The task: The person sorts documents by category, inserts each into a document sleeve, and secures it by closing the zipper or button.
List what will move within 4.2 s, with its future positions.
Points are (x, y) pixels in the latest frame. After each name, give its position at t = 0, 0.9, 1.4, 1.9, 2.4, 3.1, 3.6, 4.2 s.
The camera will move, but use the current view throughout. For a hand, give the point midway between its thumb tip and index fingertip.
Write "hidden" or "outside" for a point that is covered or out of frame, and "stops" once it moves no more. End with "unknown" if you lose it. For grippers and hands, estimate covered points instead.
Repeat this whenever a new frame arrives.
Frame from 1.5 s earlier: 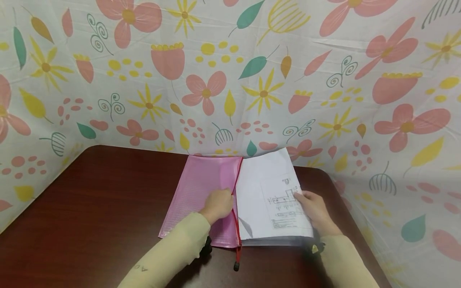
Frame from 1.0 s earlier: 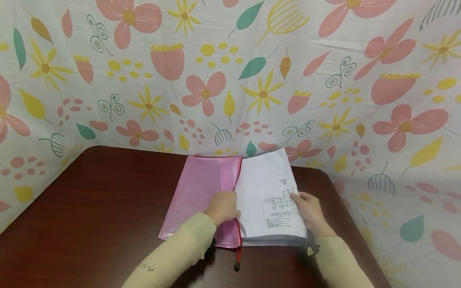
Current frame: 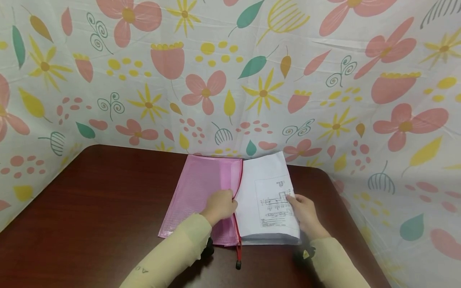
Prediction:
white paper with printed diagram: (262, 196) (257, 199) (257, 198) (257, 195) (251, 194) (246, 194) (243, 194) (236, 192)
right hand: (296, 195) (289, 197) (291, 197) (291, 191) (286, 192) (281, 194) (278, 194) (272, 193)

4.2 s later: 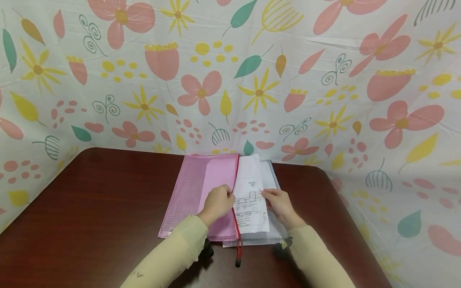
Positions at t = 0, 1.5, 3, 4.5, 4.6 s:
white paper with printed diagram: (234, 193) (223, 193) (209, 191) (199, 192) (199, 192)
right hand: (270, 192) (255, 194) (244, 190) (243, 234) (244, 234)

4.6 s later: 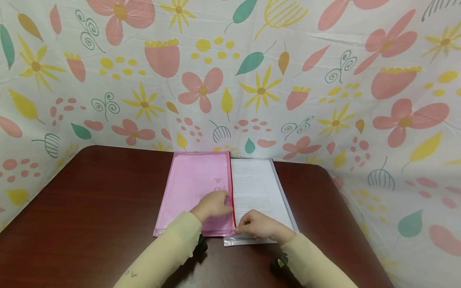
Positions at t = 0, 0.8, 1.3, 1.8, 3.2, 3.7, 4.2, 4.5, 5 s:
left hand: (238, 204) (239, 218) stops
right hand: (246, 234) (246, 231) (246, 231) (248, 234) (244, 224) (244, 220) (244, 217) (244, 214) (243, 207)

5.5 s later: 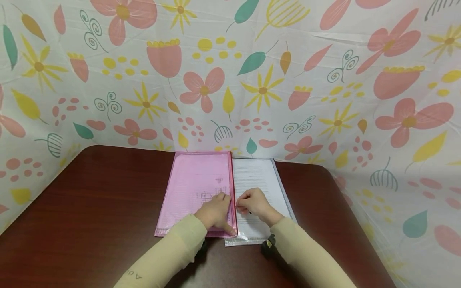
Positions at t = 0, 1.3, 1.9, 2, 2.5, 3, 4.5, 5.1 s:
pink zipper document sleeve: (200, 191) (200, 191) (199, 191) (199, 191) (199, 191) (199, 191) (198, 198) (198, 201)
white paper with printed diagram: (202, 191) (202, 191) (202, 191) (202, 191) (202, 191) (202, 191) (199, 198) (199, 201)
left hand: (240, 218) (239, 214) (239, 214) (239, 214) (239, 214) (239, 214) (235, 229) (235, 234)
right hand: (244, 203) (243, 188) (242, 181) (242, 180) (242, 177) (242, 172) (243, 159) (247, 149)

